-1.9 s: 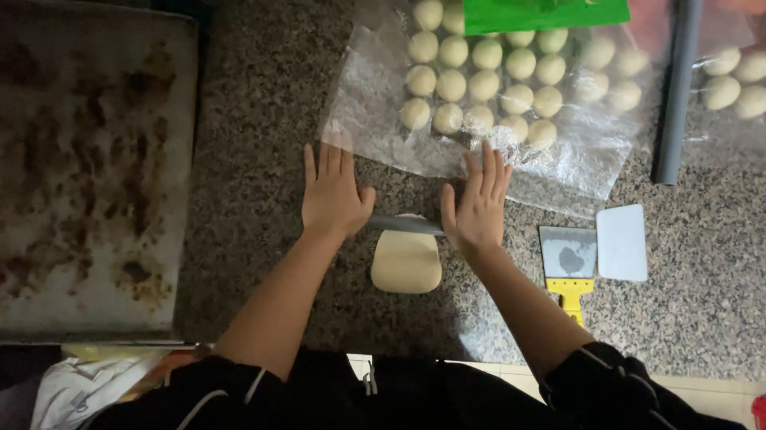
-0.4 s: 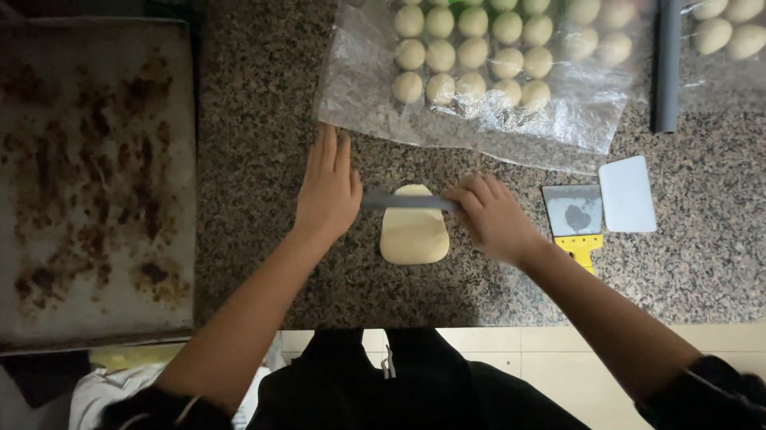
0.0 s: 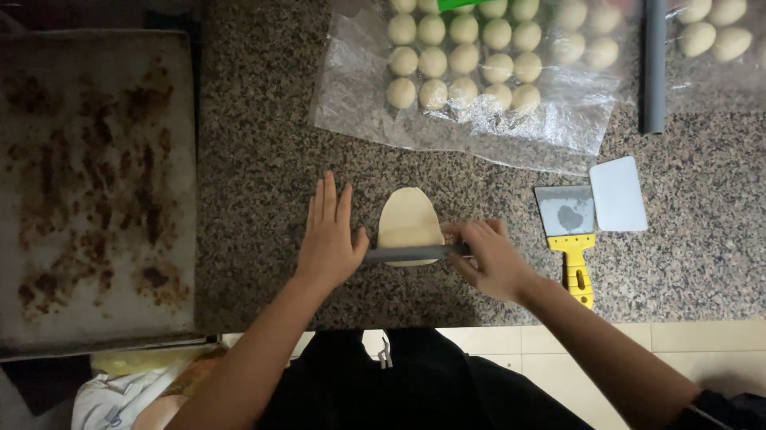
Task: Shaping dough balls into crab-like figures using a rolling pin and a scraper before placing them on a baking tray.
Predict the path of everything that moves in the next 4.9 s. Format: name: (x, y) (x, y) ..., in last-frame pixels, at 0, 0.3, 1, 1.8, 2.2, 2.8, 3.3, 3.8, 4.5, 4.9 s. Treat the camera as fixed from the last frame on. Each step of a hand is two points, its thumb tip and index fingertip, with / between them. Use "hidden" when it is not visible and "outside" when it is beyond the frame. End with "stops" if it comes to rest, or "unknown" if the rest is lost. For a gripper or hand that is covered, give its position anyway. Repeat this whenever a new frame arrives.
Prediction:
gray rolling pin: (397, 253) (401, 260) (403, 262) (403, 291) (406, 292) (408, 288) (404, 306) (430, 245) (438, 247) (456, 236)
flattened dough piece: (409, 227) (408, 226) (409, 229) (411, 240) (413, 239) (414, 241) (415, 247) (408, 253) (404, 251) (414, 246)
left hand: (360, 229)/(348, 187) (355, 242)/(351, 198) (358, 239)/(354, 188) (368, 280)/(356, 240) (368, 279)/(355, 239) (369, 281)/(358, 236) (376, 306)/(368, 267) (440, 212)/(471, 183) (447, 208)/(486, 182) (478, 209)/(526, 184)
right hand: (448, 255)/(448, 245) (446, 237)/(451, 224) (453, 218)/(466, 192) (444, 281)/(456, 244) (445, 281)/(457, 244) (443, 280)/(462, 240) (439, 322)/(445, 290) (421, 284)/(442, 290) (440, 271)/(470, 269) (468, 265)/(512, 264)

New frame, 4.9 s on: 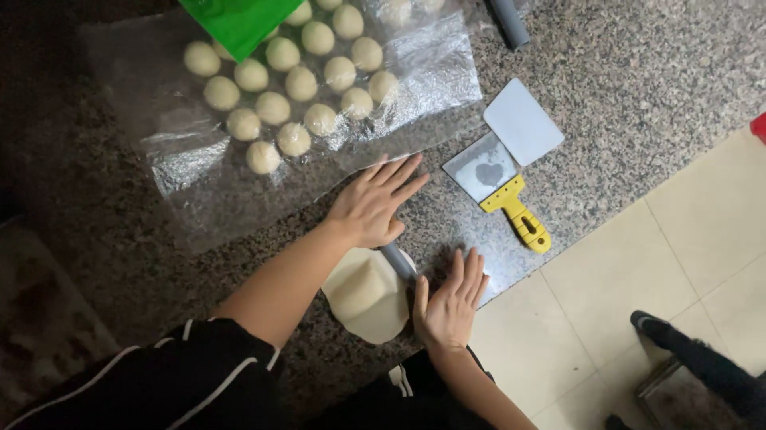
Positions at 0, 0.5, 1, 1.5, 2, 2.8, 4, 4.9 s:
gray rolling pin: (396, 259) (413, 248) (411, 235) (343, 322) (320, 334) (270, 353) (352, 220) (350, 192)
green mozzarella cheese bag: (237, 19) (237, 19) (237, 19) (237, 19) (237, 19) (237, 19) (237, 19) outside
left hand: (402, 219)/(430, 173) (422, 197)/(456, 148) (383, 181)/(394, 151) (302, 383)/(274, 375) (355, 312)/(310, 336) (320, 327)/(246, 368) (346, 293)/(318, 257) (294, 47)/outside
right hand: (421, 279)/(460, 253) (447, 259)/(488, 234) (442, 283)/(446, 248) (352, 271)/(348, 283) (303, 305)/(274, 305) (215, 358)/(165, 346) (404, 218)/(397, 198) (411, 208)/(419, 167)

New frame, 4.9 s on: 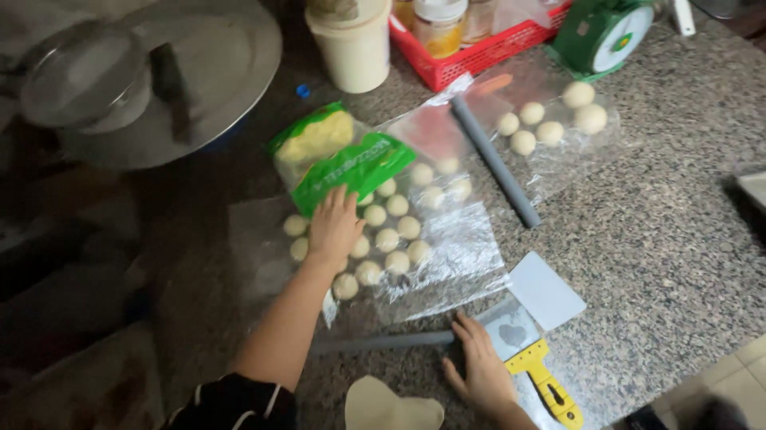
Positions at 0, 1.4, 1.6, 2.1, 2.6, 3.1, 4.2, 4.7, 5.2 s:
gray rolling pin: (389, 342) (391, 378) stops
green mozzarella cheese bag: (336, 156) outside outside outside outside outside outside outside outside
left hand: (364, 223)/(354, 195) outside outside outside outside outside outside outside outside
right hand: (444, 360)/(453, 323) outside outside outside outside outside outside outside outside

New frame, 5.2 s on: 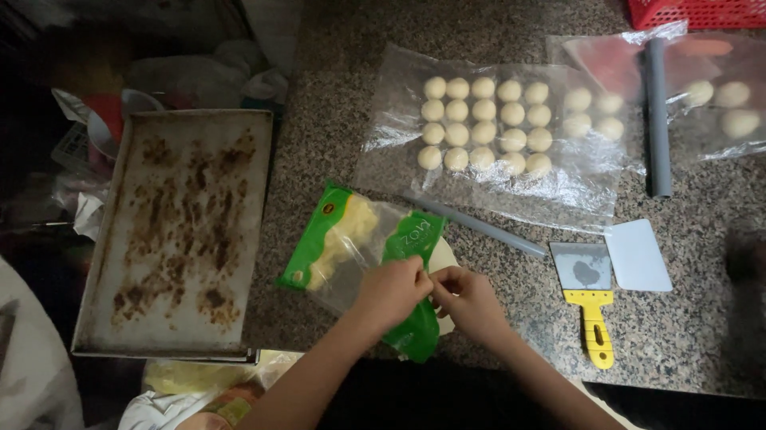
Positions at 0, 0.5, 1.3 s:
left hand: (426, 273)/(412, 284) (421, 269)/(407, 286) (411, 266)/(405, 284)
right hand: (428, 279)/(428, 287) (423, 278)/(425, 287) (444, 270)/(441, 277)

